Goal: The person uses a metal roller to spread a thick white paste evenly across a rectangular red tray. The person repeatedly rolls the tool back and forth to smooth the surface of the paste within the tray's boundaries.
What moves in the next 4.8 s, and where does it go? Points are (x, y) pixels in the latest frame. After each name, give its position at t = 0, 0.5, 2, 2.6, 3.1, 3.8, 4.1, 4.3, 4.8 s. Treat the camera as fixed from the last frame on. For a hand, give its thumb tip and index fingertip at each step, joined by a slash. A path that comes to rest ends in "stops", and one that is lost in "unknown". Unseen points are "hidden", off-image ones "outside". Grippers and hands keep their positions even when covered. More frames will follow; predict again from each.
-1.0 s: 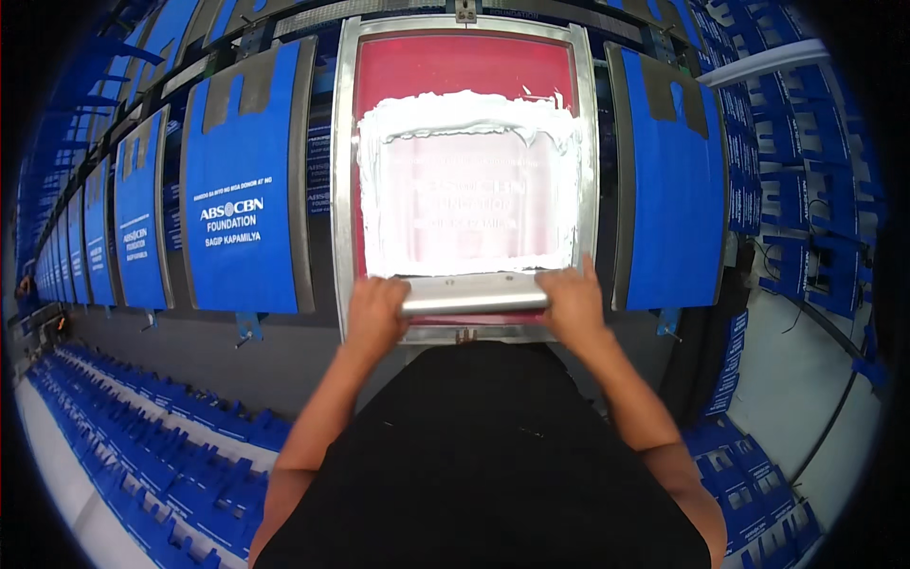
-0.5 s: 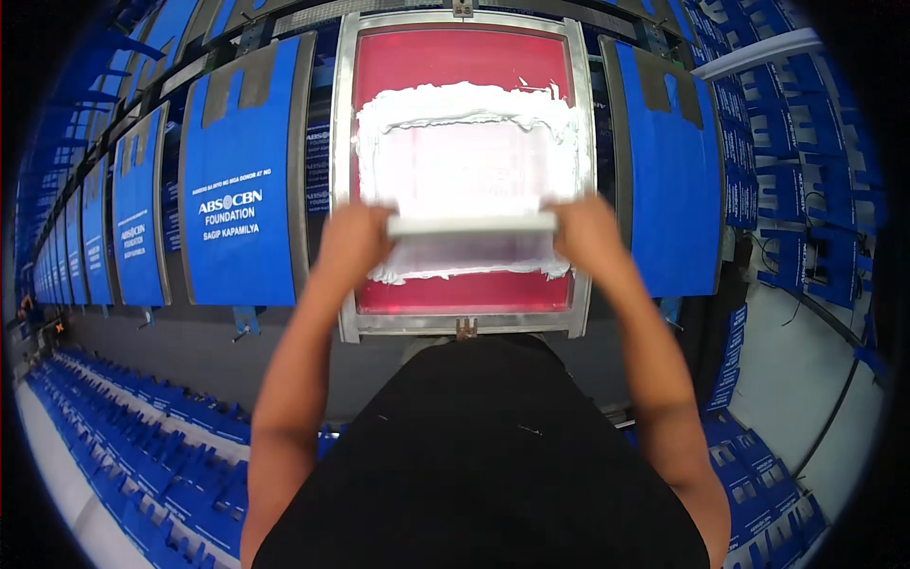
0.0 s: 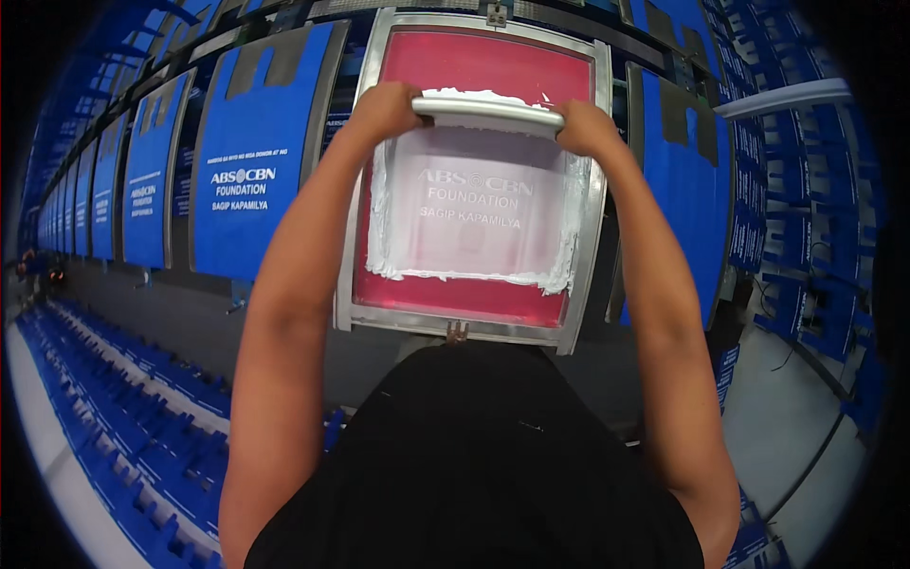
metal squeegee (roller-like bar): (488, 112) (468, 89) (474, 208) (648, 267) (663, 262) (652, 254) (651, 253) (648, 292) (671, 203)
red printing screen with metal frame: (478, 175) (467, 183) (464, 174) (639, 220) (651, 226) stops
left hand: (422, 121)/(416, 102) (453, 351)/(449, 362) (336, 237)/(326, 227) (540, 279)/(520, 258) (547, 275)/(532, 260) (552, 263)/(534, 250) (555, 265)/(536, 248) (619, 312)/(617, 280) (624, 207)/(632, 194)
right hand: (567, 137)/(551, 119) (554, 112)/(537, 93) (551, 233)/(555, 214) (713, 298)/(717, 283) (709, 279)/(708, 261) (700, 276)/(700, 260) (700, 277)/(701, 266) (702, 311)/(702, 298) (709, 228)/(704, 212)

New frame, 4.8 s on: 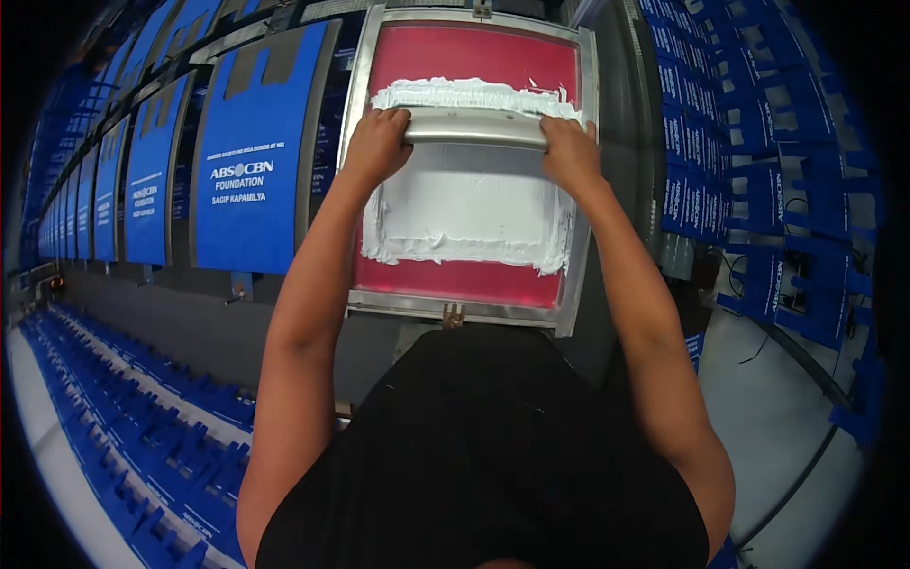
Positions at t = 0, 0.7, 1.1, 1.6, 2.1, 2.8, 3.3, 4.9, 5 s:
metal squeegee (roller-like bar): (475, 128) (463, 290) (471, 120) (476, 120) (475, 139) (475, 151) (488, 112) (446, 254) (451, 260)
left hand: (403, 146)/(407, 130) (393, 292)/(397, 273) (410, 139)/(402, 120) (412, 133)/(405, 117) (408, 157)/(408, 137) (407, 167)/(407, 148) (424, 123)/(417, 104) (456, 325)/(450, 337) (445, 330)/(422, 325)
right hand: (557, 151)/(546, 133) (546, 297)/(532, 274) (553, 145)/(541, 129) (554, 145)/(541, 127) (556, 167)/(539, 145) (557, 174)/(547, 150) (561, 130)/(548, 116) (524, 270)/(520, 244) (531, 278)/(529, 253)

